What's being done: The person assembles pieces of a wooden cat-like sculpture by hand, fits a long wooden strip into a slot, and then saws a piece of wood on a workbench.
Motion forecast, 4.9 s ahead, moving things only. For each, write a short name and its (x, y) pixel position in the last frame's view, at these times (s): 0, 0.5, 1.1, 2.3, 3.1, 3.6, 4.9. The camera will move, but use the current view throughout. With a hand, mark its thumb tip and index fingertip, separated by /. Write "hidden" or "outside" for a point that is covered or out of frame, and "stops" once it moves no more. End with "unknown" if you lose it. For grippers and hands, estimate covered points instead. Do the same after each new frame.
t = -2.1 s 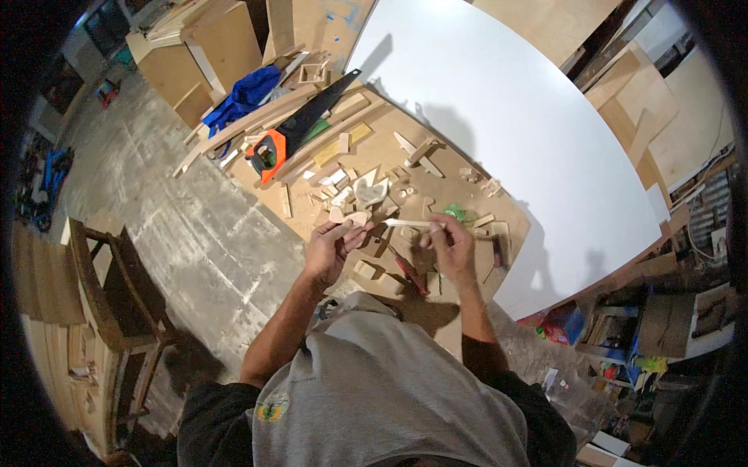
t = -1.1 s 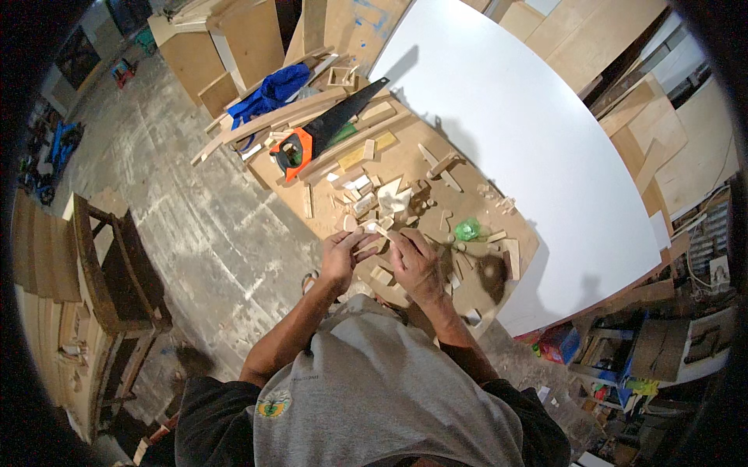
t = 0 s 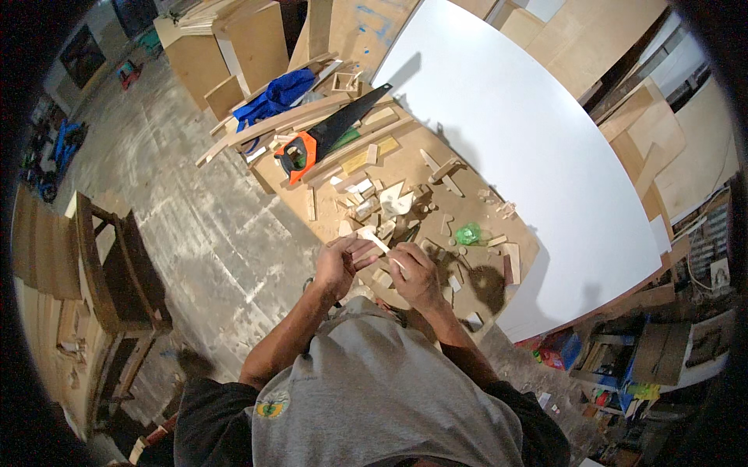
thin wooden glue stick: (380, 243) (385, 237) (387, 243) (486, 228) (484, 224) (483, 222) (388, 217)
small rounded wooden piece: (365, 233) (364, 237) (367, 239) (350, 263) (370, 260) (376, 262) (349, 237)
left hand: (352, 234)/(362, 236) (355, 238)/(364, 240) (355, 239)/(364, 242) (337, 260)/(341, 261) (362, 260)/(368, 262) (368, 264)/(375, 265) (352, 244)/(351, 235)
right hand: (395, 264)/(393, 253) (403, 246)/(403, 236) (403, 239)/(403, 245) (489, 226)/(489, 221) (477, 226)/(482, 228) (481, 224)/(485, 226) (385, 220)/(387, 212)

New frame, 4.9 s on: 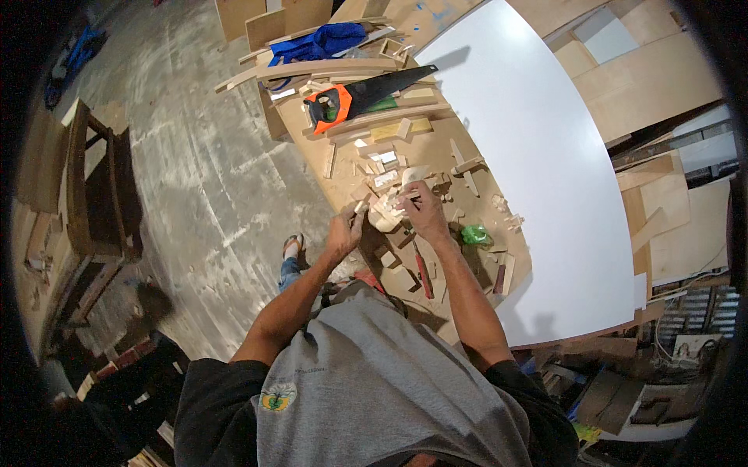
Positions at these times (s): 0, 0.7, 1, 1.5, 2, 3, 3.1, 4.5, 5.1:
wooden cat-like sculpture: (397, 198) (397, 198) (397, 198) (397, 198) (397, 198) (397, 198) (397, 198) (417, 173) (445, 146)
thin wooden glue stick: (408, 196) (376, 200) (374, 200) (372, 201) (423, 199) (495, 241) (493, 239) (499, 246) (499, 246)
small rounded wooden piece: (360, 205) (340, 211) (338, 209) (340, 207) (362, 205) (360, 208) (361, 208) (370, 194) (399, 166)
left hand: (362, 213)/(362, 203) (346, 217)/(349, 221) (343, 216)/(345, 218) (345, 215)/(346, 218) (367, 211)/(365, 202) (368, 220)/(362, 204) (368, 220)/(362, 204) (383, 200)/(379, 194) (388, 168)/(404, 150)
right hand: (404, 198)/(408, 191) (374, 205)/(377, 195) (374, 204)/(374, 195) (377, 204)/(372, 196) (416, 199)/(418, 194) (496, 240)/(504, 240) (491, 238)/(501, 237) (420, 196)/(420, 197) (445, 179)/(453, 180)

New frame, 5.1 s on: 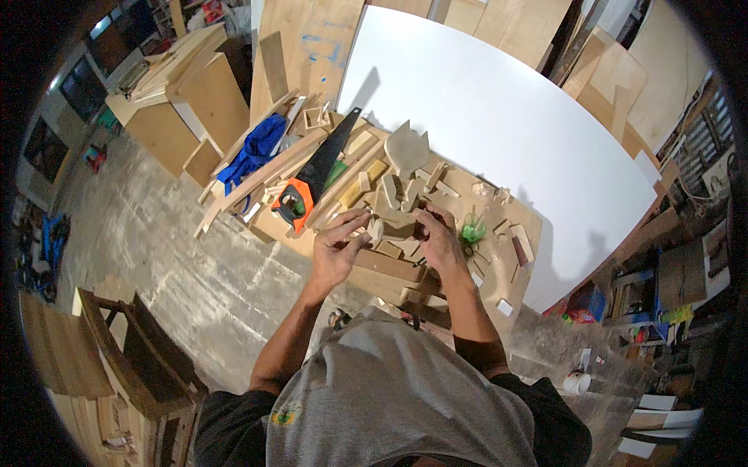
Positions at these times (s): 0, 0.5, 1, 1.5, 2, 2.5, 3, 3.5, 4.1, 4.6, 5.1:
wooden cat-like sculpture: (400, 187) (399, 184) (399, 189) (399, 200) (399, 209) (391, 251) (392, 261) (395, 261) stops
small rounded wooden piece: (373, 230) (368, 224) (368, 225) (368, 230) (368, 238) (364, 264) hidden hidden hidden hidden hidden
left hand: (366, 237)/(369, 215) (362, 233)/(364, 213) (364, 234)/(364, 217) (363, 240)/(366, 225) (368, 246)/(369, 233) (365, 274)/(365, 261) (368, 270)/(368, 262) (367, 262)/(370, 255) (371, 263)/(378, 254) (371, 263)/(379, 251) (364, 262)/(367, 256)
right hand: (417, 212)/(425, 205) (417, 211)/(422, 201) (416, 215)/(414, 209) (414, 224)/(413, 220) (408, 233)/(410, 223) (399, 267)/(405, 262) (401, 269)/(401, 270) (404, 267)/(402, 268) (410, 270)/(408, 267) stops

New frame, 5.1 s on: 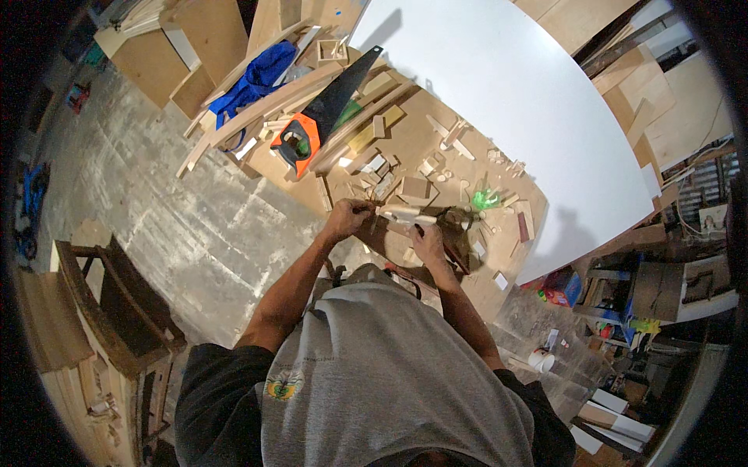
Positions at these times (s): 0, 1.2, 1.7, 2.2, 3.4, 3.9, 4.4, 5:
wooden cat-like sculpture: (404, 216) (412, 182) stops
small rounded wooden piece: hidden (372, 201) (381, 208) (385, 214) (379, 216) (384, 216) stops
left hand: (368, 215)/(371, 208) (374, 202)/(376, 200) (375, 205)/(374, 205) (380, 211)/(377, 202) (376, 215)/(380, 213) (382, 219)/(386, 207) (382, 218)/(379, 208) (381, 212)/(380, 205)
right hand: (408, 227)/(413, 224) (418, 206)/(420, 212) (416, 207)/(419, 216) stops

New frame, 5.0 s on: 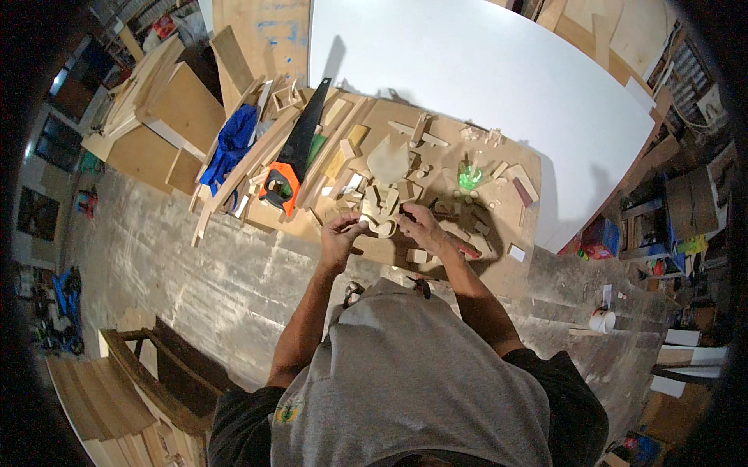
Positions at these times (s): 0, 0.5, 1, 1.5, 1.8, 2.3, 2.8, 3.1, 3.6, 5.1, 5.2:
wooden cat-like sculpture: (383, 191) (380, 192) (380, 196) (395, 196) (391, 196) (387, 210) (366, 214) (347, 222) (296, 247) (350, 175) (350, 174)
small rounded wooden piece: (368, 223) (362, 220) (370, 223) (381, 224) (379, 225) (380, 238) (366, 238) (351, 246) (300, 264) (357, 211) (357, 210)
left hand: (365, 223)/(364, 217) (355, 216)/(359, 210) (372, 225)/(376, 215) (382, 227)/(384, 217) (380, 226)/(381, 215) (382, 240)/(383, 229) (369, 242)/(367, 229) (354, 248)/(351, 235) (311, 270)/(303, 261) (353, 204)/(349, 187) (353, 202)/(349, 185)
right hand: (397, 214)/(398, 221) (393, 215)/(393, 216) (397, 216)/(396, 218) (413, 218)/(412, 219) (406, 222)/(408, 212) (419, 230)/(416, 225) (495, 230)/(499, 235) (476, 218)/(480, 227) (505, 189)/(505, 188) (394, 210)/(392, 200) (394, 209)/(393, 198)

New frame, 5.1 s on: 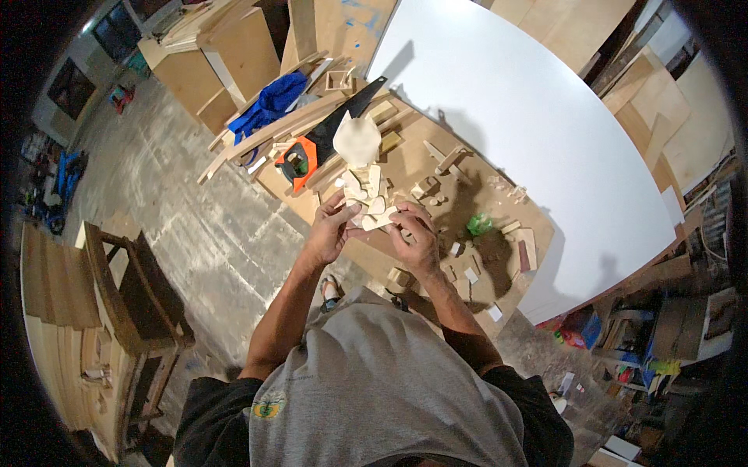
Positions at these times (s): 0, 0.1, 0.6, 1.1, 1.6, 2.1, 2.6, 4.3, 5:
small rounded wooden piece: (387, 216) (387, 215) (400, 213) (394, 215) (395, 217) (385, 216) (384, 204) (384, 216) (371, 224)
left hand: (356, 205)/(359, 188) (357, 204)/(361, 186) (358, 204)/(362, 183) (362, 206)/(364, 183) (364, 202)/(367, 182) (365, 202)/(366, 178) (379, 215)/(366, 176) (362, 201)/(366, 185) (351, 201)/(358, 187)
right hand: (393, 227)/(395, 217) (393, 226)/(396, 215) (408, 221)/(408, 213) (401, 218)/(402, 212) (400, 218)/(414, 197) (389, 218)/(407, 198) (385, 221)/(402, 199) (378, 222)/(394, 207) (363, 227)/(379, 215)

